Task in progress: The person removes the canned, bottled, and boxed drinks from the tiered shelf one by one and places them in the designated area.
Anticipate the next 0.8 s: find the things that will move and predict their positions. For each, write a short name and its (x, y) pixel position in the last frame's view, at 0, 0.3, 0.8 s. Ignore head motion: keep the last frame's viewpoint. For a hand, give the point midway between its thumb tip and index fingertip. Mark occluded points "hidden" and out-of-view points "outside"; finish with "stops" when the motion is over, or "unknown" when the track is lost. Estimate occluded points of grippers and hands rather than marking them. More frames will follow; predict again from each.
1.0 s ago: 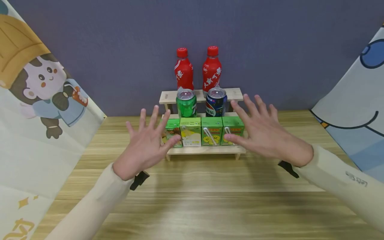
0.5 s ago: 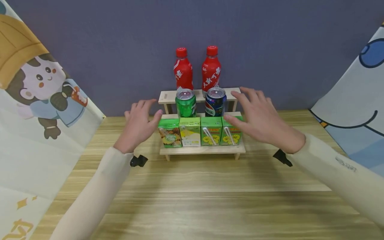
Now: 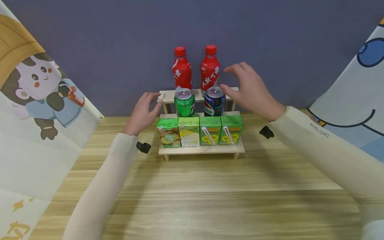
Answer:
right hand: (225, 78) (218, 62) (212, 50)

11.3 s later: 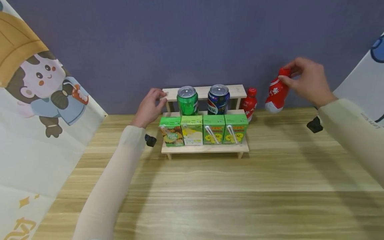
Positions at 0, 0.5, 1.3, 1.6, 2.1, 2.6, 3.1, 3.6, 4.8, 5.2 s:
red plastic drink bottle: (278, 91) (270, 104) (264, 108) (264, 107) (263, 97) stops
blue Pepsi can: (218, 100) (218, 100) (218, 100) (218, 100) (218, 100) (218, 100) (218, 100) (218, 100) (233, 86) (250, 83)
right hand: (285, 74) (276, 88) (271, 93) (271, 92) (269, 85) (253, 86) (228, 92) (220, 97) (240, 80) (259, 76)

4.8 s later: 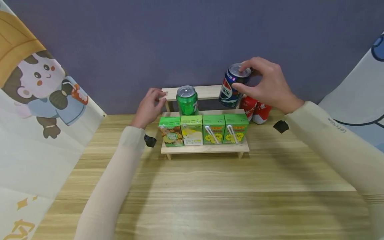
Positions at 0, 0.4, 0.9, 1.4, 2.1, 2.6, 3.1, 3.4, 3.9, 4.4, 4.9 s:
blue Pepsi can: (234, 85) (251, 82) (268, 90) (262, 110) (254, 119) (253, 120) (253, 118) (252, 118) (250, 121) stops
right hand: (240, 78) (261, 74) (276, 85) (270, 106) (260, 118) (258, 118) (259, 118) (259, 118) (259, 110) (252, 107) (233, 105)

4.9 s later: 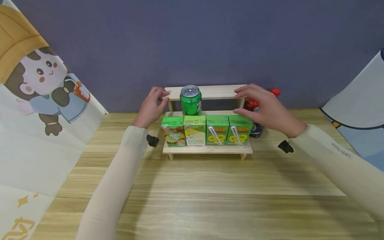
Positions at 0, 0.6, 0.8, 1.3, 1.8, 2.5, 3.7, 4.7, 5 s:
green soda can: (191, 100) (191, 100) (191, 100) (190, 101) (190, 101) (195, 96) (257, 86) (285, 119) (281, 123)
right hand: (238, 106) (204, 101) (197, 99) (192, 100) (190, 101) (197, 94) (265, 81) (292, 115) (287, 118)

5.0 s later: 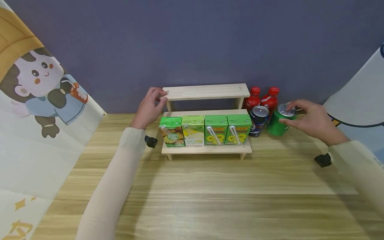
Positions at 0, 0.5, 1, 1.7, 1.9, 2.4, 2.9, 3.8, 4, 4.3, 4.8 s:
green drink carton with yellow flowers: (238, 129) (238, 129) (238, 129) (238, 129) (238, 129) (238, 129) (239, 130) (270, 134) (267, 138) stops
right hand: (288, 116) (283, 117) (282, 117) (275, 115) (264, 119) (249, 129) (248, 128) (281, 133) (278, 137) (276, 138) (274, 137)

